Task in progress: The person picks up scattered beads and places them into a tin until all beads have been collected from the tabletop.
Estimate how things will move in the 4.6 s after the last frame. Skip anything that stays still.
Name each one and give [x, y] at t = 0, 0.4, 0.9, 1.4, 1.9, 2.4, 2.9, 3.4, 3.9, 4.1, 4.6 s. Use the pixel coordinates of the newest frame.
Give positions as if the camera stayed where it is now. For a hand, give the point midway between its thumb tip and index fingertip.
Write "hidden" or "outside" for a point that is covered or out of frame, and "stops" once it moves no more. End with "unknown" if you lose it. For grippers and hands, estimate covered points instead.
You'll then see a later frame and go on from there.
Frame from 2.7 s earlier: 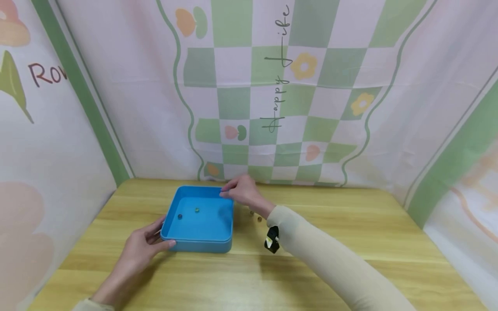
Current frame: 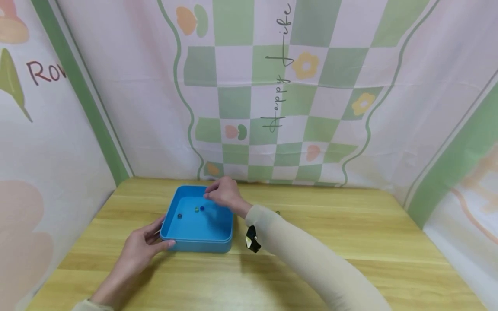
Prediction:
green swirl glass bead: [278, 213] hidden hidden hidden [278, 212] [277, 213] [277, 213] [274, 208] [265, 203] [261, 200] [247, 193]
right hand: [215, 194] [235, 192] [271, 202] [287, 211] [289, 214] [287, 215] [287, 215] [284, 210] [276, 204] [271, 201] [257, 195]

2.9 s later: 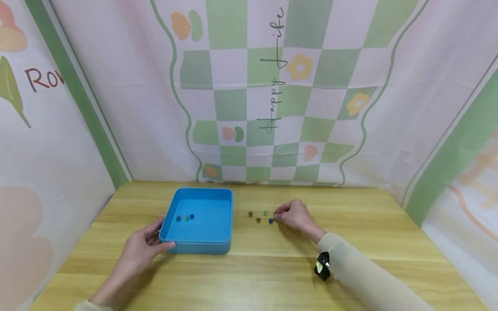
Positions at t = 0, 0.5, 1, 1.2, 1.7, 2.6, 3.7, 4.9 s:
green swirl glass bead: [275, 213] [272, 208] [263, 203] [259, 200] [244, 194] [221, 191] [201, 197] [193, 198]
right hand: [285, 215] [282, 210] [274, 204] [269, 201] [254, 196] [233, 193] [215, 199] [211, 199]

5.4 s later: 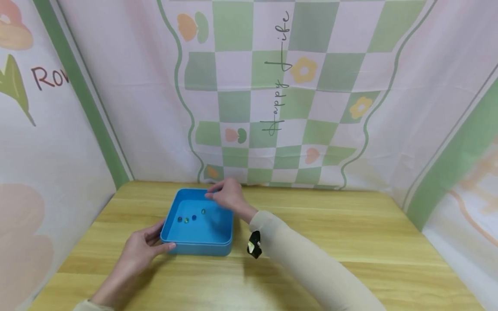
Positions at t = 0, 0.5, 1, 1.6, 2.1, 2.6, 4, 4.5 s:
dark blue glass bead: [272, 223] [272, 223] [272, 223] [272, 223] [272, 222] [272, 222] [268, 217] [264, 212]
right hand: [218, 193] [253, 191] [272, 207] [283, 220] [283, 223] [283, 223] [279, 218] [274, 213]

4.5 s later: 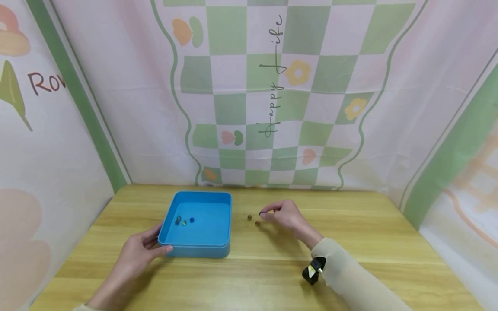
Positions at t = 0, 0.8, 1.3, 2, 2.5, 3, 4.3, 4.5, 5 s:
dark blue glass bead: [261, 213] [244, 208] [234, 206] [223, 205] [215, 204] [207, 204] [201, 204] [200, 204] [191, 228]
right hand: [272, 214] [255, 209] [245, 208] [234, 206] [226, 205] [219, 205] [212, 206] [211, 205] [218, 201]

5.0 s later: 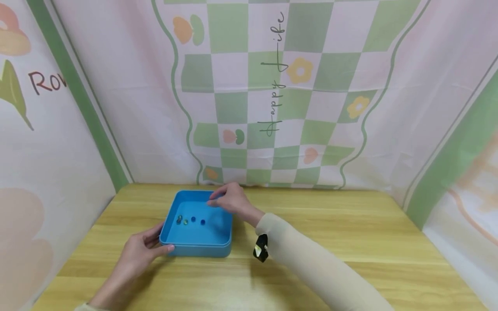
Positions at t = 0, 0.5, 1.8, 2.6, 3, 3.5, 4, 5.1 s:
right hand: [219, 201] [241, 200] [275, 214] [275, 216] [275, 216] [276, 216] [277, 215] [272, 211]

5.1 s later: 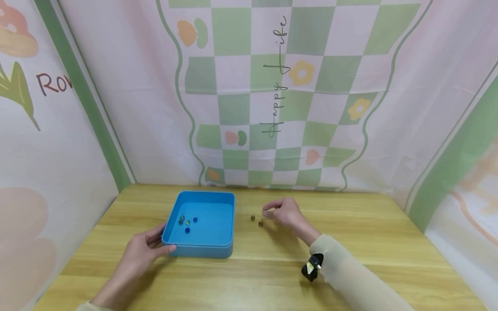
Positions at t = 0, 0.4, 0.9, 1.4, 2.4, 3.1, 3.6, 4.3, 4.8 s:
clear pale green glass bead: [264, 211] [258, 207] [250, 204] [241, 202] [223, 200] [213, 201] [210, 201] [208, 202] [208, 219]
right hand: [274, 211] [268, 208] [260, 205] [251, 204] [233, 200] [223, 202] [220, 202] stops

